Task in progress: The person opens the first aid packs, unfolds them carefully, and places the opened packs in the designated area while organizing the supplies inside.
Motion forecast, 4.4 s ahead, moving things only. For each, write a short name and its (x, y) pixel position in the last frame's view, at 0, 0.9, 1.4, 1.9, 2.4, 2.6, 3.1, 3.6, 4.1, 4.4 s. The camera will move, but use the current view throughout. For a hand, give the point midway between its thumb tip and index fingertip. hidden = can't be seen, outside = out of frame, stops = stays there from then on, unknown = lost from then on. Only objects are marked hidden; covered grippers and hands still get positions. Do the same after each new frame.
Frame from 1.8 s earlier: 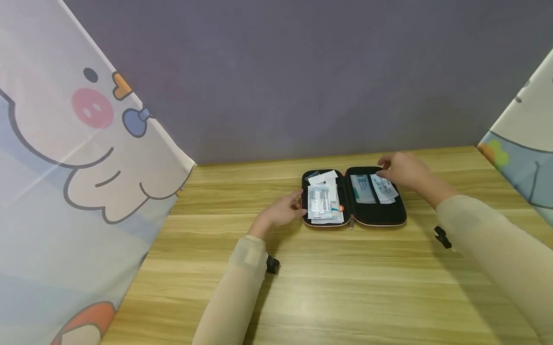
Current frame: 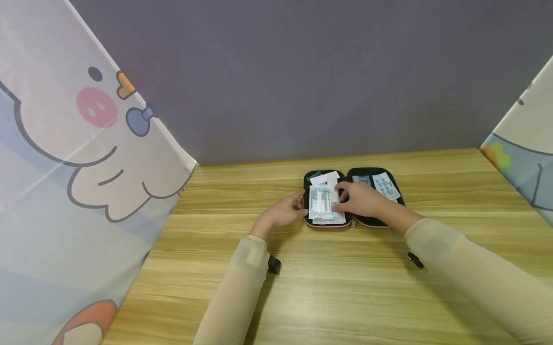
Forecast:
white packet with teal stripe: (334, 201) (339, 192) (349, 188) (375, 177) (398, 181) (396, 182) (392, 190) (387, 190) (379, 193) (372, 192)
right hand: (334, 201) (346, 189) (358, 184) (390, 172) (414, 173) (415, 176) (409, 185) (400, 187) (390, 191) (384, 190)

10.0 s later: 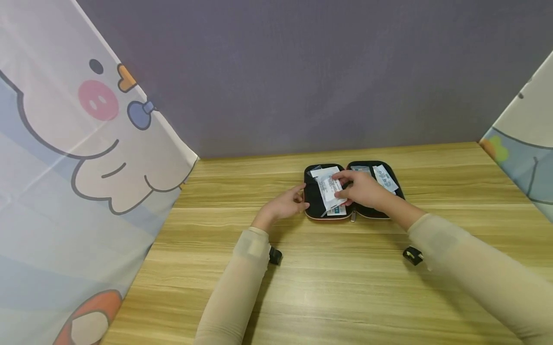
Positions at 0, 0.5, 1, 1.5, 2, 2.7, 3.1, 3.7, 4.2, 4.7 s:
white cotton swab packet: (332, 191) (341, 181) (377, 173) (395, 179) (391, 184) (390, 181) (390, 178) stops
right hand: (334, 188) (349, 178) (387, 170) (408, 178) (401, 185) (403, 179) (405, 178) (410, 175) stops

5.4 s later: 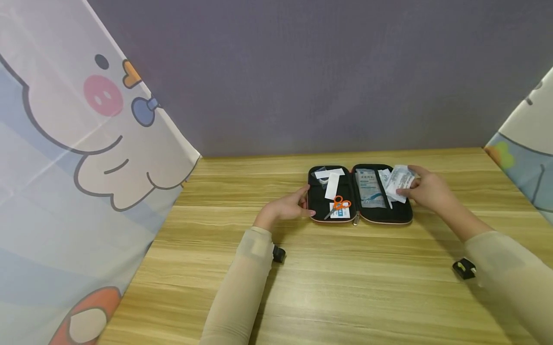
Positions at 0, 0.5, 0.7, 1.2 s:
white cotton swab packet: (398, 183) (395, 193) (391, 191) (388, 192)
right hand: (411, 179) (396, 188) (398, 174) (388, 174)

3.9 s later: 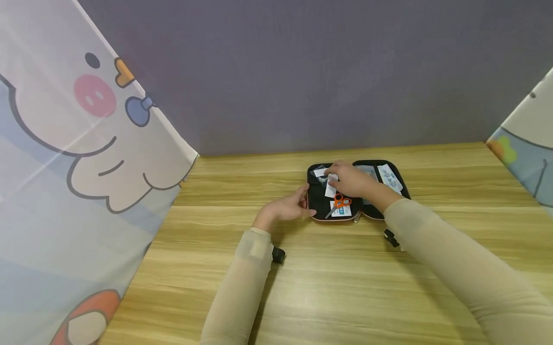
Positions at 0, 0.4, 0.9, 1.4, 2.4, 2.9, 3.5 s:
wrapped tape roll with blue core: (322, 179) (322, 179) (325, 179) (323, 177) (327, 174) (328, 163) (366, 167)
right hand: (328, 179) (325, 188) (327, 181) (323, 178) (325, 173) (331, 161) (374, 169)

